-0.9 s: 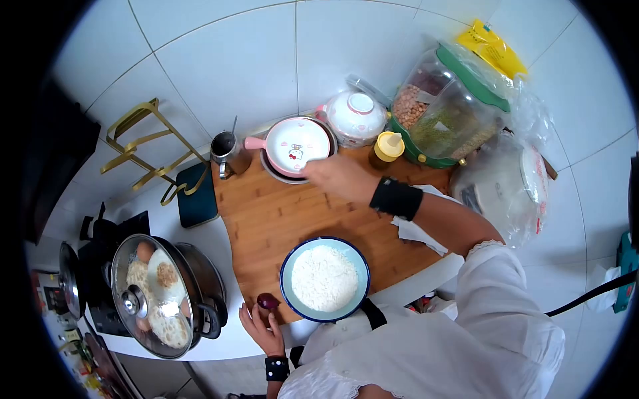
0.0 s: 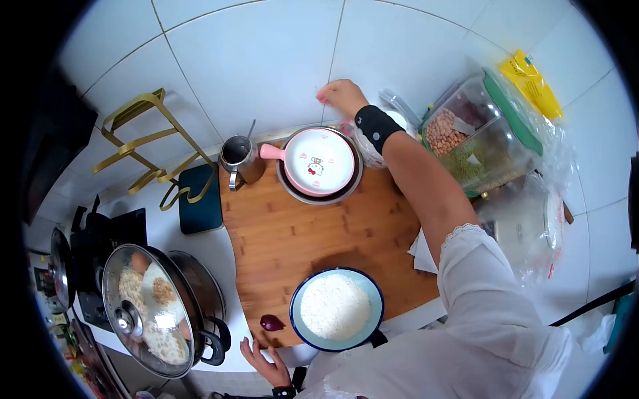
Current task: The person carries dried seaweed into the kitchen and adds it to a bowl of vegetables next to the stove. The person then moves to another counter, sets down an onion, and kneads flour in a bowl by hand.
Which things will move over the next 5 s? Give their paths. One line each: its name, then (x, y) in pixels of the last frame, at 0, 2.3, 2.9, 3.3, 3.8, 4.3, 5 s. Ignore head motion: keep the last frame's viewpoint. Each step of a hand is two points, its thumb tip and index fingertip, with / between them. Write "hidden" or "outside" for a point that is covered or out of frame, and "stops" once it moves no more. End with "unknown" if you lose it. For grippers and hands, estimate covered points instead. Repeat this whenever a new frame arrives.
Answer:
pink handled dish stacked in a metal bowl: (319, 164) (319, 164) (320, 162) (345, 198) (347, 210) (318, 189) (323, 168)
left hand: (270, 349)/(256, 342) (258, 353)/(250, 346) (262, 366)/(258, 359) (268, 357)/(267, 352) (268, 355)/(267, 351) (267, 356)/(265, 351) (277, 356)/(277, 350)
right hand: (323, 93)/(319, 98) outside/(322, 3) (331, 182)/(335, 195) (372, 211)/(371, 217) (375, 216)/(378, 224) (347, 195)/(350, 200) (406, 258)/(410, 264)

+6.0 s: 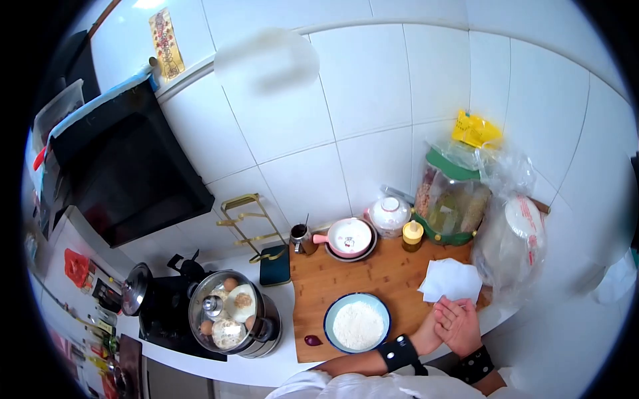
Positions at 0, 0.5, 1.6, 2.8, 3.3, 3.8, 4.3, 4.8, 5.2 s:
left hand: (444, 301)/(465, 300) (453, 353)/(469, 333) (331, 339)/(329, 331) (359, 323)/(362, 313) (353, 332)/(354, 323) (360, 347)/(360, 323) (353, 329)/(355, 313) (355, 323)/(355, 313) (348, 319)/(346, 318)
right hand: (468, 299)/(445, 298) (438, 294)/(414, 290) (421, 299)/(422, 293) (390, 321)/(388, 301) (379, 320)/(377, 310) (377, 330)/(367, 315) (367, 322)/(366, 311) (367, 313)/(365, 305) (366, 307)/(366, 312)

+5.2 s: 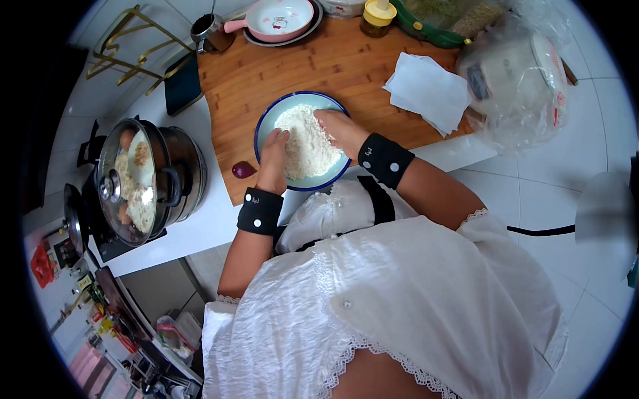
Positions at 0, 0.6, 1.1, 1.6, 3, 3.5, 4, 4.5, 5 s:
left hand: (286, 134)/(283, 130) (284, 128)/(298, 130) (311, 160)/(309, 152) (282, 138)/(282, 133) (301, 138)/(301, 124) (311, 167)/(300, 131) (307, 150)/(289, 126) (294, 138)/(281, 132) (290, 127)/(297, 130)
right hand: (312, 112)/(311, 119) (310, 112)/(304, 119) (316, 154)/(317, 148) (312, 132)/(322, 132) (316, 133)/(306, 118) (326, 151)/(313, 129) (313, 154)/(312, 119) (315, 125)/(323, 118) (310, 114)/(309, 125)

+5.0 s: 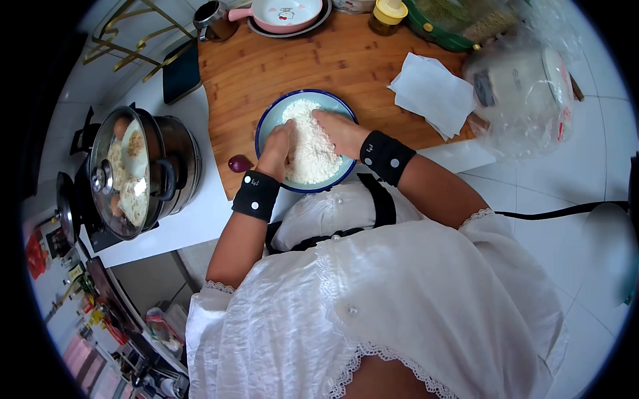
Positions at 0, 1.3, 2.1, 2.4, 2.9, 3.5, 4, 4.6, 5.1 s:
left hand: (291, 122)/(298, 125) (288, 113)/(299, 112) (310, 168)/(308, 130) (303, 155)/(300, 124) (308, 155)/(301, 124) (298, 164)/(302, 131) (300, 158)/(293, 126) (302, 131)/(293, 122) (313, 138)/(308, 124)
right hand: (313, 110)/(310, 120) (318, 96)/(305, 113) (327, 155)/(309, 127) (323, 140)/(315, 125) (322, 154)/(307, 120) (329, 141)/(323, 127) (317, 151)/(317, 134) (319, 120)/(318, 117) (317, 118)/(312, 121)

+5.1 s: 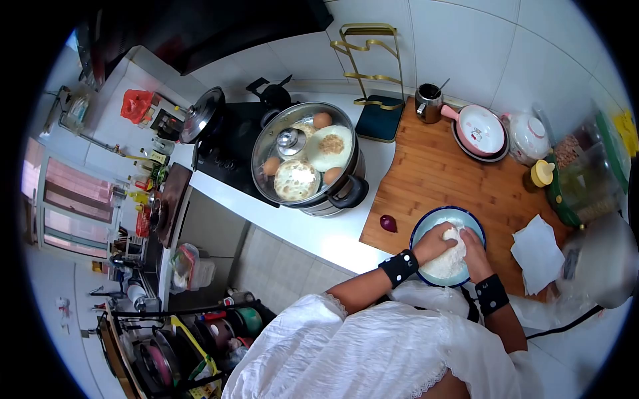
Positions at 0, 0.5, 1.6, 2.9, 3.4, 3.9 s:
left hand: (456, 242)/(457, 231) (451, 243)/(436, 223) (446, 228)/(450, 229) (437, 259)/(453, 238) (443, 251)/(456, 229) (448, 241)/(442, 229)
right hand: (466, 231)/(459, 230) (463, 241)/(469, 235) (480, 228)/(465, 230) (457, 256)/(459, 240) (457, 253)/(461, 231) (474, 244)/(472, 238)

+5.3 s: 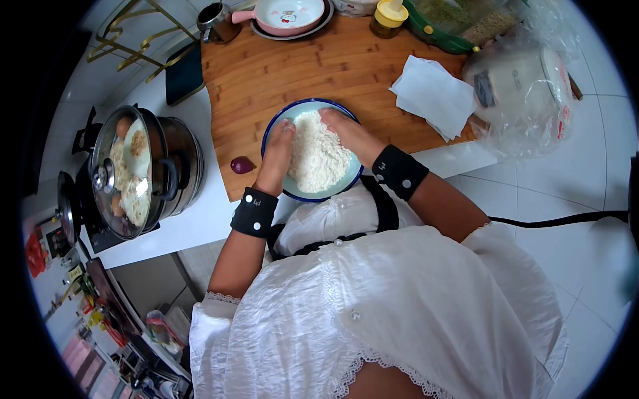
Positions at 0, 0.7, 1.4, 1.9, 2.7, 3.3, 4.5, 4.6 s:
left hand: (290, 124)/(294, 121) (313, 168)/(313, 149) (308, 161)/(312, 129) (314, 157)/(309, 127) (299, 132)/(301, 132) (295, 128)/(311, 130) (320, 186)/(311, 144) (319, 183)/(311, 141)
right hand: (323, 110)/(316, 115) (325, 150)/(318, 131) (334, 146)/(324, 131) (329, 151)/(318, 121) (323, 122)/(317, 134) (328, 115)/(311, 121) (334, 179)/(317, 140) (333, 170)/(315, 136)

